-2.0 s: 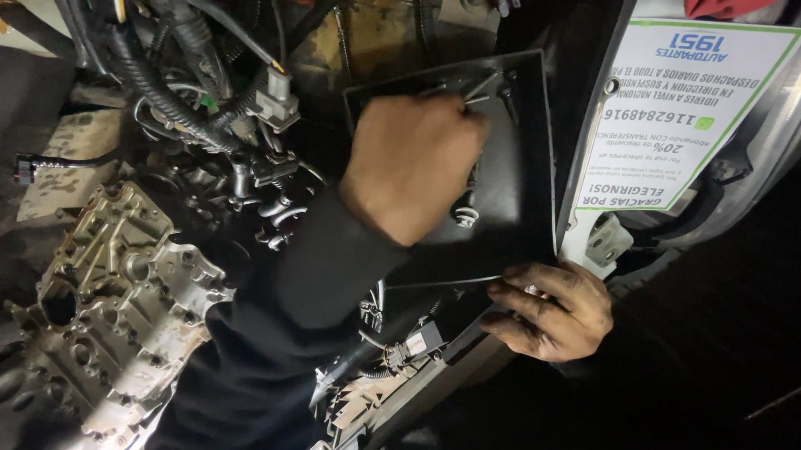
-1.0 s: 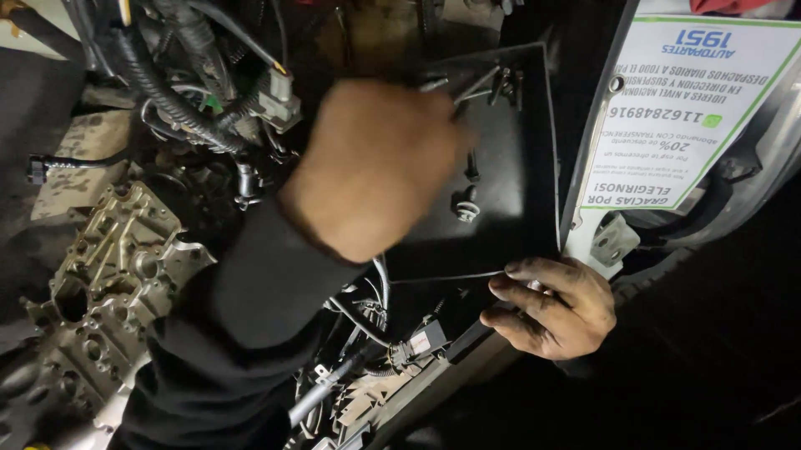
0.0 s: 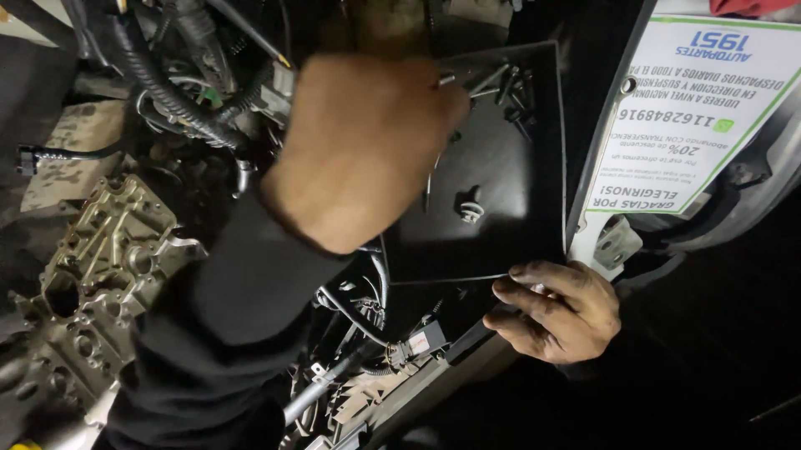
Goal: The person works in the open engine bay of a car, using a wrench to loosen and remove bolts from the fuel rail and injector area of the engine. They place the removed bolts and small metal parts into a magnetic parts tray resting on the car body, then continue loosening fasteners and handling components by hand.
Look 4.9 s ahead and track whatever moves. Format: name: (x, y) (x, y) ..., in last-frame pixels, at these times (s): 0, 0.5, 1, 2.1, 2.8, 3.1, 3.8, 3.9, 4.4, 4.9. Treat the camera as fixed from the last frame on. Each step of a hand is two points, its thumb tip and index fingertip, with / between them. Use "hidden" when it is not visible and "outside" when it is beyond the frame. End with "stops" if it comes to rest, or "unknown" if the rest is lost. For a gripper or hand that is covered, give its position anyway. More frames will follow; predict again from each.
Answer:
long dark bolt: (427, 190) (427, 190) (427, 190) (427, 190) (427, 190) (427, 190) (427, 190) (427, 190) (472, 193) (465, 187)
bolt with wide washer: (471, 210) (471, 210) (471, 210) (471, 210) (471, 210) (471, 210) (471, 210) (471, 210) (472, 222) (489, 180)
left hand: (445, 100)/(426, 103) (438, 133)/(447, 127) (473, 118)/(462, 124) (436, 180)/(438, 162) (422, 155)/(418, 146) (424, 144)/(408, 150) (388, 270)/(365, 284) (403, 278)/(378, 292) (436, 266)/(424, 264) (356, 337)/(365, 313)
right hand: (486, 316)/(502, 285) (484, 321)/(502, 290) (480, 317)/(497, 286) (483, 315)/(498, 292) (491, 316)/(482, 316) (485, 316)/(498, 294) (487, 317)/(500, 295) (490, 316)/(503, 296) stops

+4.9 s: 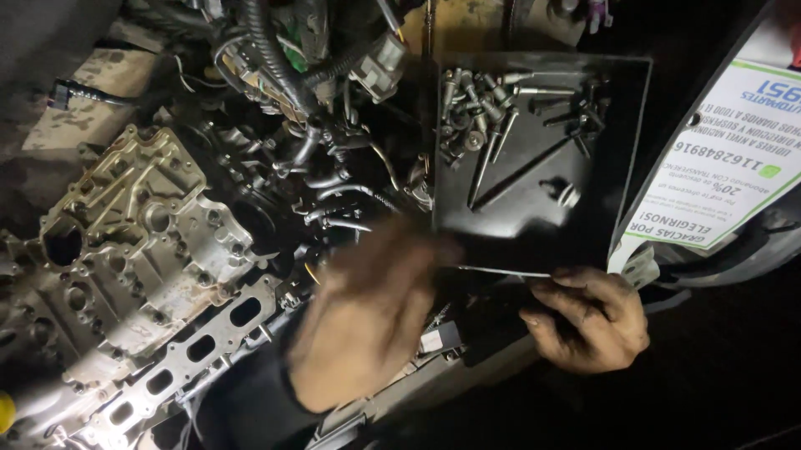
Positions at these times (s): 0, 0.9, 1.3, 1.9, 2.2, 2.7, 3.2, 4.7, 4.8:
short silver flange bolts (pair): hidden hidden hidden hidden hidden hidden (551, 277) outside outside
short silver hex bolt: hidden hidden hidden (445, 268) (443, 271) (460, 282) (460, 278) hidden hidden
left hand: (431, 286)/(453, 260) (457, 173)/(444, 166) (455, 192)/(447, 181) (434, 288)/(432, 270) (434, 290)/(431, 270) (450, 302)/(449, 277) (467, 299)/(489, 280) outside outside
right hand: (525, 300)/(547, 286) (517, 299)/(537, 285) (515, 296)/(534, 282) (523, 288)/(547, 285) (541, 288)/(544, 281) (505, 303)/(525, 284) (547, 286)/(566, 278) outside outside

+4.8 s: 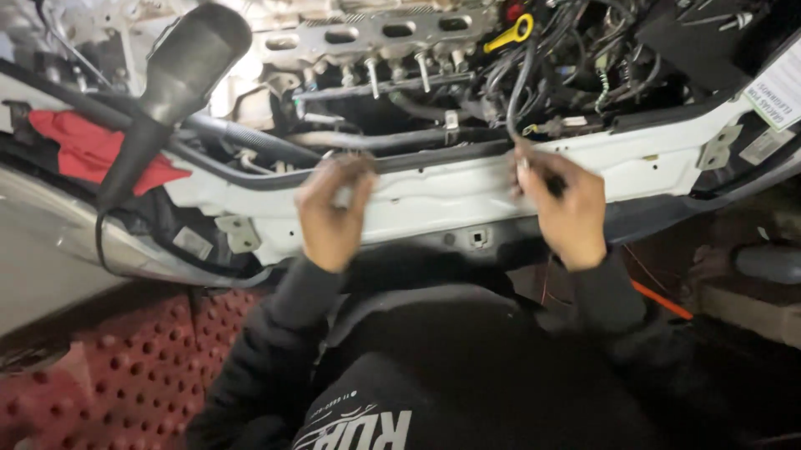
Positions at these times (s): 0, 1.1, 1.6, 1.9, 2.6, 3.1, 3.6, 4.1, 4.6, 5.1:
short silver flange bolts (pair): (518, 153) (474, 66) (468, 70) (469, 79) (467, 75) hidden hidden hidden (436, 84) (439, 102)
short silver hex bolt: hidden hidden hidden hidden hidden hidden (331, 27) (369, 26) (377, 47) (397, 62)
left hand: (373, 178)/(370, 166) (294, 130)/(284, 119) (292, 130)/(281, 119) (291, 129)/(279, 114) (295, 121)/(286, 106) (294, 109)/(287, 89) (333, 39)/(318, 7) (366, 33)/(362, 5) (375, 54)/(374, 30) (394, 68)/(405, 42)
right hand: (522, 171)/(519, 155) (470, 74)/(477, 73) (474, 73)/(471, 87) (471, 82)/(471, 92) (473, 77)/(463, 89) (477, 75)/(467, 84) (463, 90)/(469, 89) (477, 106)/(478, 103) (445, 83)/(440, 75) (443, 106)/(441, 88)

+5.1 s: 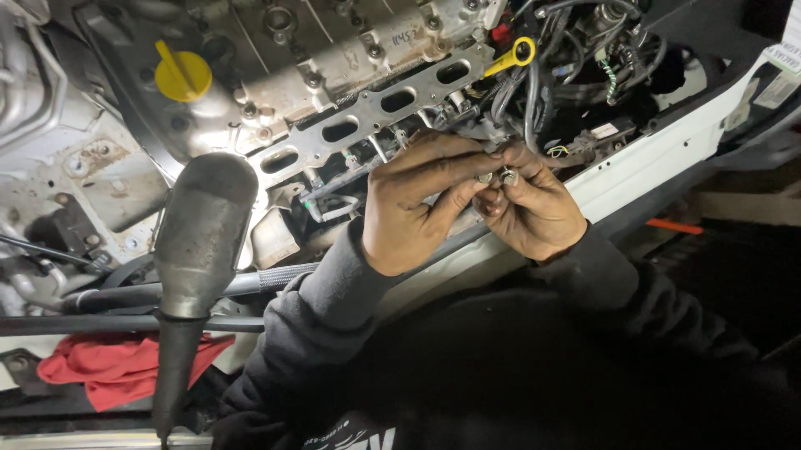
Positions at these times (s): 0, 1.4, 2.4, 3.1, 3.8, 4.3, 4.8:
short silver flange bolts (pair): (509, 177) (681, 151) hidden (741, 85) (734, 79) (723, 79) (729, 72)
short silver hex bolt: (484, 177) hidden hidden outside hidden hidden hidden
left hand: (479, 182)/(492, 155) (771, 112)/(789, 82) outside outside outside outside outside
right hand: (516, 180)/(506, 162) (683, 153)/(685, 138) (726, 101)/(732, 96) (751, 72)/(740, 89) (739, 68)/(735, 81) (731, 69)/(728, 80) (737, 65)/(737, 74)

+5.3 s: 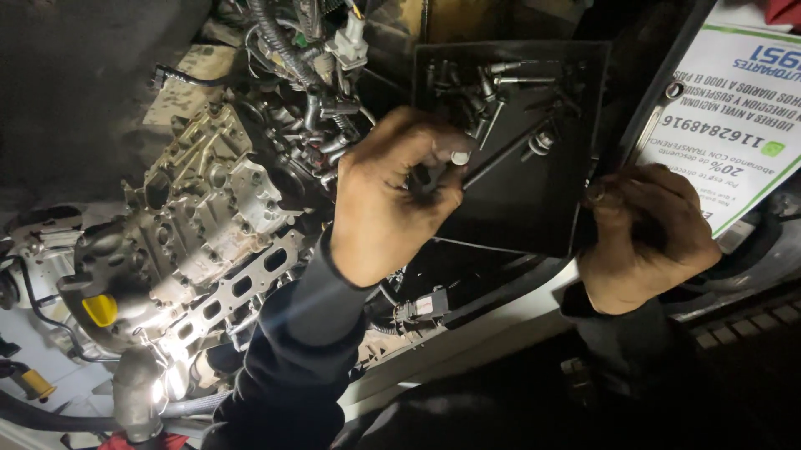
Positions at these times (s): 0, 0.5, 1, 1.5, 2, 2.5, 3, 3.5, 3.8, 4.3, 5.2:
short silver flange bolts (pair): (601, 196) (599, 196) (596, 196) (589, 200) (592, 201) (594, 200) (594, 201) (588, 199) (586, 201) (580, 209) outside
short silver hex bolt: hidden hidden hidden hidden hidden hidden hidden (497, 159) (497, 163) (456, 281) outside
left hand: (450, 171)/(465, 146) (451, 173)/(457, 151) (429, 191)/(430, 173) (435, 189)/(442, 175) (447, 188)/(451, 169) (483, 176)/(500, 154) (476, 163)/(492, 147) (482, 165)/(515, 121) (490, 169)/(514, 113) (485, 178)/(505, 169) outside
right hand: (605, 185)/(622, 191) (600, 185)/(620, 188) (596, 187)/(614, 190) (592, 191)/(616, 190) (592, 192)/(617, 195) (589, 189)/(613, 196) (590, 192)/(616, 193) (586, 192)/(610, 195) (588, 195)/(610, 192) (577, 198)/(605, 200) outside

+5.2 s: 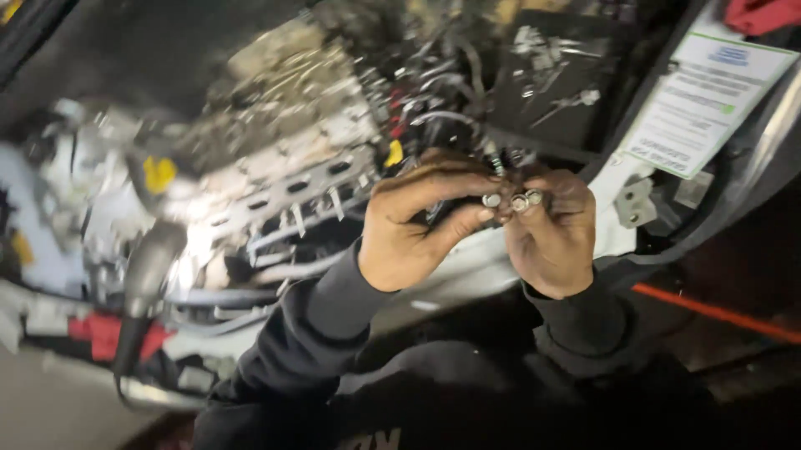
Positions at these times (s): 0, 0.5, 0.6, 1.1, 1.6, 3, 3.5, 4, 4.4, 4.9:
short silver flange bolts (pair): (526, 200) (386, 336) (375, 347) (366, 335) (544, 241) (714, 80) (707, 85) (699, 90) hidden hidden
short silver hex bolt: (492, 200) (332, 383) (323, 390) (324, 380) (400, 249) hidden hidden hidden hidden hidden
left hand: (488, 214)/(489, 182) (340, 395)/(324, 374) (332, 402)/(315, 383) (333, 391)/(313, 371) (407, 258)/(397, 233) (543, 60)/(538, 34) (531, 58)/(523, 47) (529, 43)/(510, 31) (526, 56)/(514, 37) (522, 32)/(525, 21)
right hand: (533, 205)/(531, 183) (390, 341)/(388, 321) (380, 353)/(375, 332) (376, 339)/(364, 318) (546, 249)/(541, 229) (698, 82)/(708, 75) (703, 81)/(697, 66) (697, 90)/(696, 79) (695, 82)/(695, 65) (698, 95)/(690, 90)

